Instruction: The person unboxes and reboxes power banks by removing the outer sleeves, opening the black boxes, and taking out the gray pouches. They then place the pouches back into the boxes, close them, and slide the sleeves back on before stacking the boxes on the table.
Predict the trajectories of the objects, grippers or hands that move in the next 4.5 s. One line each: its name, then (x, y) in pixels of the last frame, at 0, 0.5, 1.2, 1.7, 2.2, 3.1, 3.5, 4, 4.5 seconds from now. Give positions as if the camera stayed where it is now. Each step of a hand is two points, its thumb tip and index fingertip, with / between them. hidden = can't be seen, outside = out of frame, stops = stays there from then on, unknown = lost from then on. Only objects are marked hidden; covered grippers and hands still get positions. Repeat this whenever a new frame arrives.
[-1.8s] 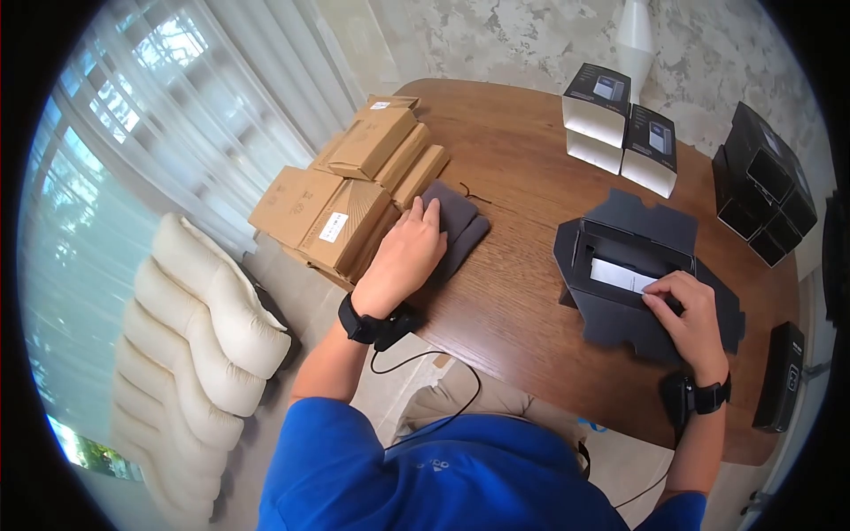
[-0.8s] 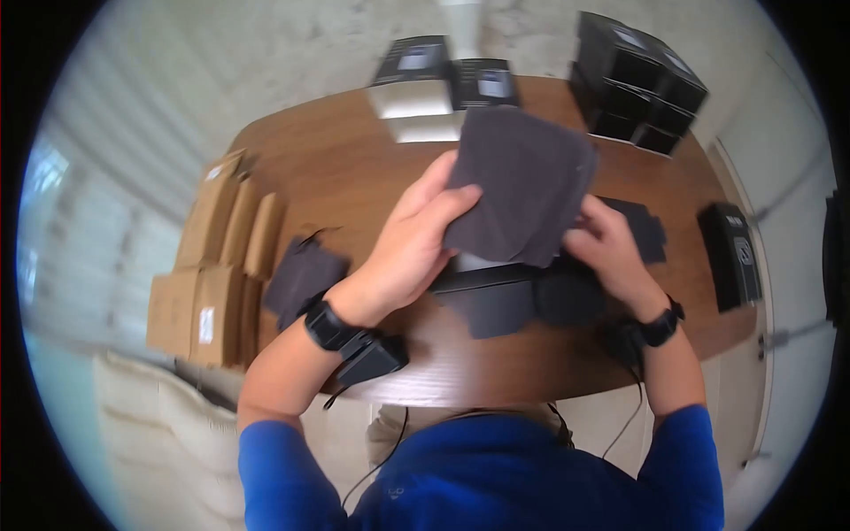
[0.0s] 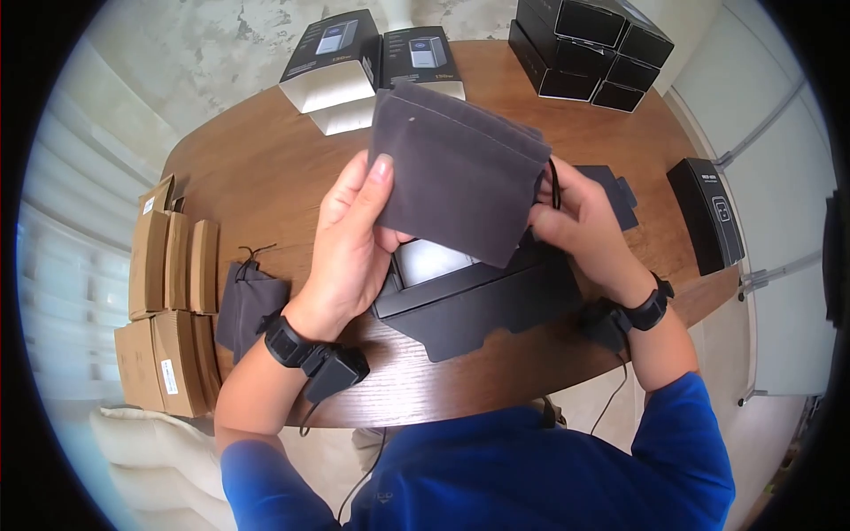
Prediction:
gray drawstring pouch: (458, 175) (486, 217) (476, 223) (469, 198) (481, 214) (469, 235) (477, 242) (454, 256) (451, 255)
black power bank box: (471, 272) (471, 272) (471, 272) (471, 272) (471, 272) (443, 249) (449, 254) (440, 261) (428, 266)
left hand: (387, 162)/(419, 154) (465, 230)/(470, 198) (419, 194)/(467, 176) (463, 232)/(453, 173) (407, 203)/(412, 178) (464, 294)/(468, 270) (452, 270)/(453, 236) (345, 275)/(357, 224) (396, 255)/(409, 208)
right hand: (521, 212)/(504, 165) (502, 230)/(491, 180) (516, 238)/(493, 246) (543, 192)/(518, 136) (507, 230)/(502, 181) (492, 272)/(510, 259) (504, 256)/(515, 248) (489, 268)/(506, 259) (536, 352)/(511, 308)

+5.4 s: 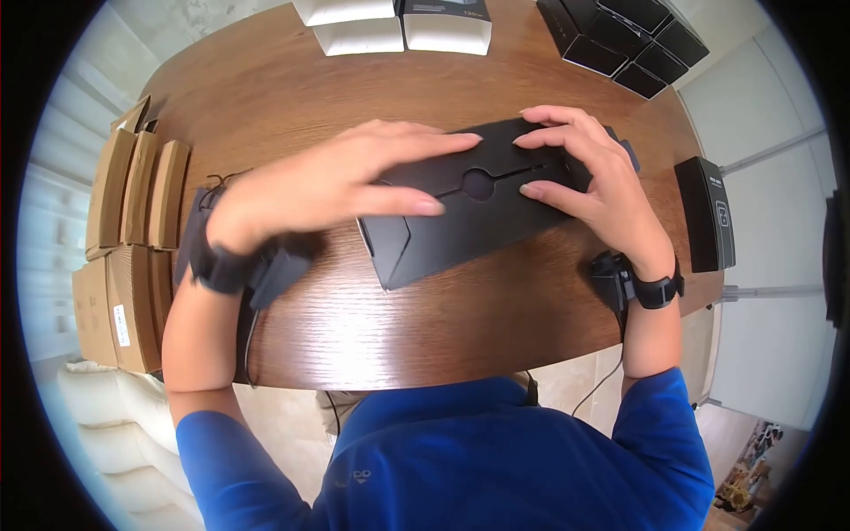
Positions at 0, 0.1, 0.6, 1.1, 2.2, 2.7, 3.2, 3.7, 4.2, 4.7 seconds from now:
black power bank box: (475, 196) (484, 202) (495, 190) (431, 134) (475, 172) (475, 180) (494, 196) (497, 198) (507, 202) (533, 159)
left hand: (430, 214)/(461, 144) (456, 226)/(481, 138) (477, 269)/(482, 154) (396, 194)/(434, 92) (374, 73)/(426, 87) (419, 98)/(450, 124) (455, 126)/(464, 151) (463, 141)/(468, 160) (465, 152)/(468, 160) (443, 128)/(442, 171)
right hand: (532, 185)/(531, 145) (534, 184)/(531, 143) (553, 149)/(555, 135) (545, 178)/(530, 178) (513, 234)/(467, 231) (525, 234)/(470, 229) (497, 270)/(453, 240) (499, 267)/(466, 238) (494, 278)/(464, 245) (578, 108)/(577, 91)

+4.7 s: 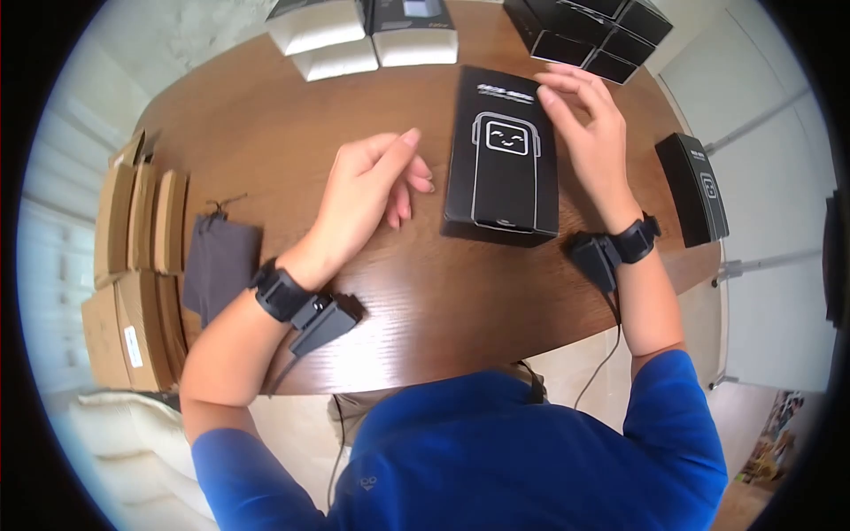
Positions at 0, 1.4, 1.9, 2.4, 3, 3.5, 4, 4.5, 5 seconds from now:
black power bank box: (502, 154) outside outside outside outside outside stops
black power bank box: (692, 189) (692, 189) (692, 189) (692, 189) (692, 189) (692, 189) (692, 189) (698, 190) (618, 178)
left hand: (414, 136)/(419, 176) (431, 154)/(425, 126) (442, 165)/(439, 139) (439, 167)/(440, 147) (438, 179)/(442, 163) (438, 184)/(443, 176) (437, 185)/(441, 180) (442, 185)/(445, 183) (489, 228)/(471, 174)
right hand: (541, 100)/(540, 85) outside outside outside outside outside outside/(674, 5) (699, 135)/(708, 131) (610, 234)/(630, 187)

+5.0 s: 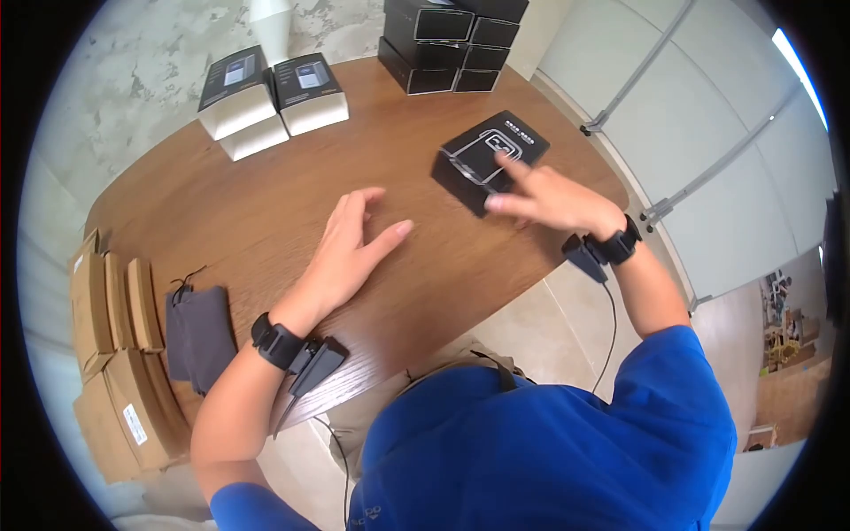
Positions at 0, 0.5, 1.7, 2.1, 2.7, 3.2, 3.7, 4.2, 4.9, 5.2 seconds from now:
black power bank box: (489, 159) (446, 173) (366, 185) (343, 201) (357, 196) (348, 178) (370, 187) stops
left hand: (402, 229)/(379, 197) (390, 236)/(351, 179) (392, 232)/(318, 155) (379, 229)/(301, 157) (368, 260)/(295, 168) (365, 255)/(280, 167) (358, 256)/(289, 165) (350, 256)/(332, 190) (356, 274)/(376, 246) (363, 271)/(373, 238)
right hand: (497, 202)/(509, 165) (461, 201)/(423, 126) (405, 119)/(405, 104) (381, 162)/(381, 127) (407, 226)/(366, 154) (449, 114)/(412, 84) (532, 66)/(541, 57) (426, 154)/(408, 123) (421, 126)/(409, 121) (415, 129)/(405, 123)

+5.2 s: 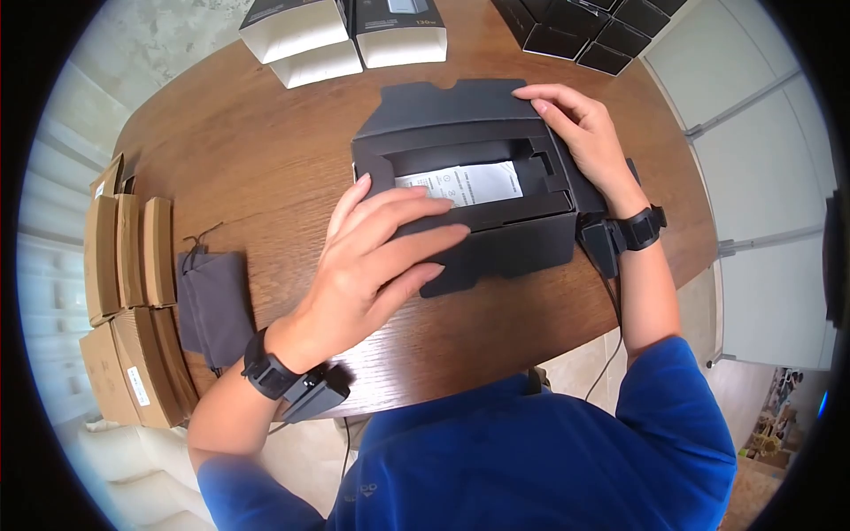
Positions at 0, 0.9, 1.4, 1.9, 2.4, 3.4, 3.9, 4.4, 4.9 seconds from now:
gray drawstring pouch: (215, 305) (215, 305) (215, 305) (215, 305) (215, 305) (214, 296) (260, 200) (532, 140) (483, 127)
black power bank box: (465, 186) (454, 197) (461, 198) (458, 202) (465, 198) (465, 205) (501, 219) stops
left hand: (427, 285)/(451, 248) (391, 247)/(388, 223) (398, 265)/(361, 156) (432, 275)/(351, 146) (424, 270)/(364, 159) (261, 335)/(206, 302) (194, 296)/(192, 224) (510, 143)/(493, 112) (468, 103)/(461, 75)
right hand: (535, 106)/(522, 92) (515, 130)/(505, 129) (519, 131)/(516, 124) (543, 237)/(503, 127) (527, 230)/(493, 140) (528, 141)/(522, 118) (593, 100)/(554, 85) (589, 113)/(556, 82) (538, 133)/(521, 116)

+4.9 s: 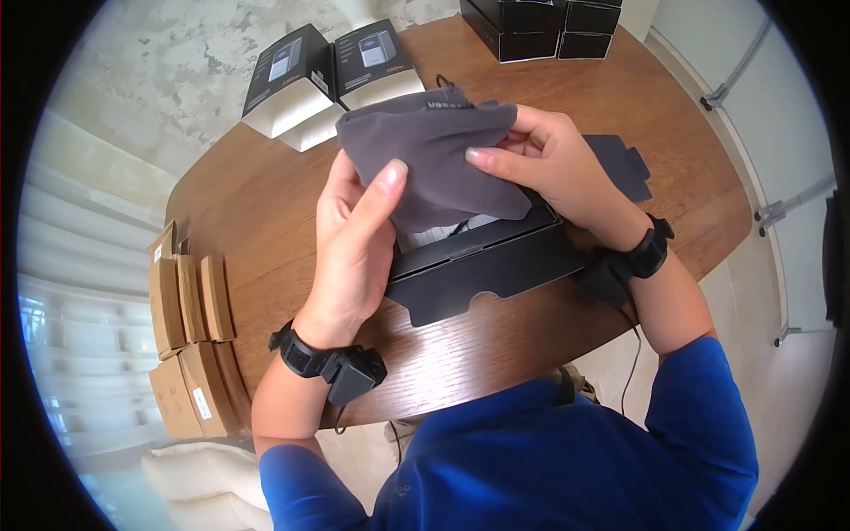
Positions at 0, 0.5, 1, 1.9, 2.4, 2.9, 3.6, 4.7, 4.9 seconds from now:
gray drawstring pouch: (432, 162) (428, 169) (443, 136) (414, 187) (413, 188) (435, 184) (443, 211) (440, 219) (441, 218)
left hand: (386, 156)/(392, 127) (353, 149)/(376, 122) (422, 178)/(425, 150) (459, 204)/(430, 149) (388, 157)/(394, 141) (367, 183)/(351, 186) (383, 234)/(392, 209) (374, 220)/(368, 213) (394, 240)/(382, 241)
right hand: (472, 155)/(463, 142) (468, 181)/(456, 143) (493, 115)/(469, 109) (462, 227)/(446, 207) (451, 241)/(434, 132) (481, 167)/(475, 149) (489, 197)/(477, 186) (513, 197)/(512, 191) (507, 207)/(504, 201)

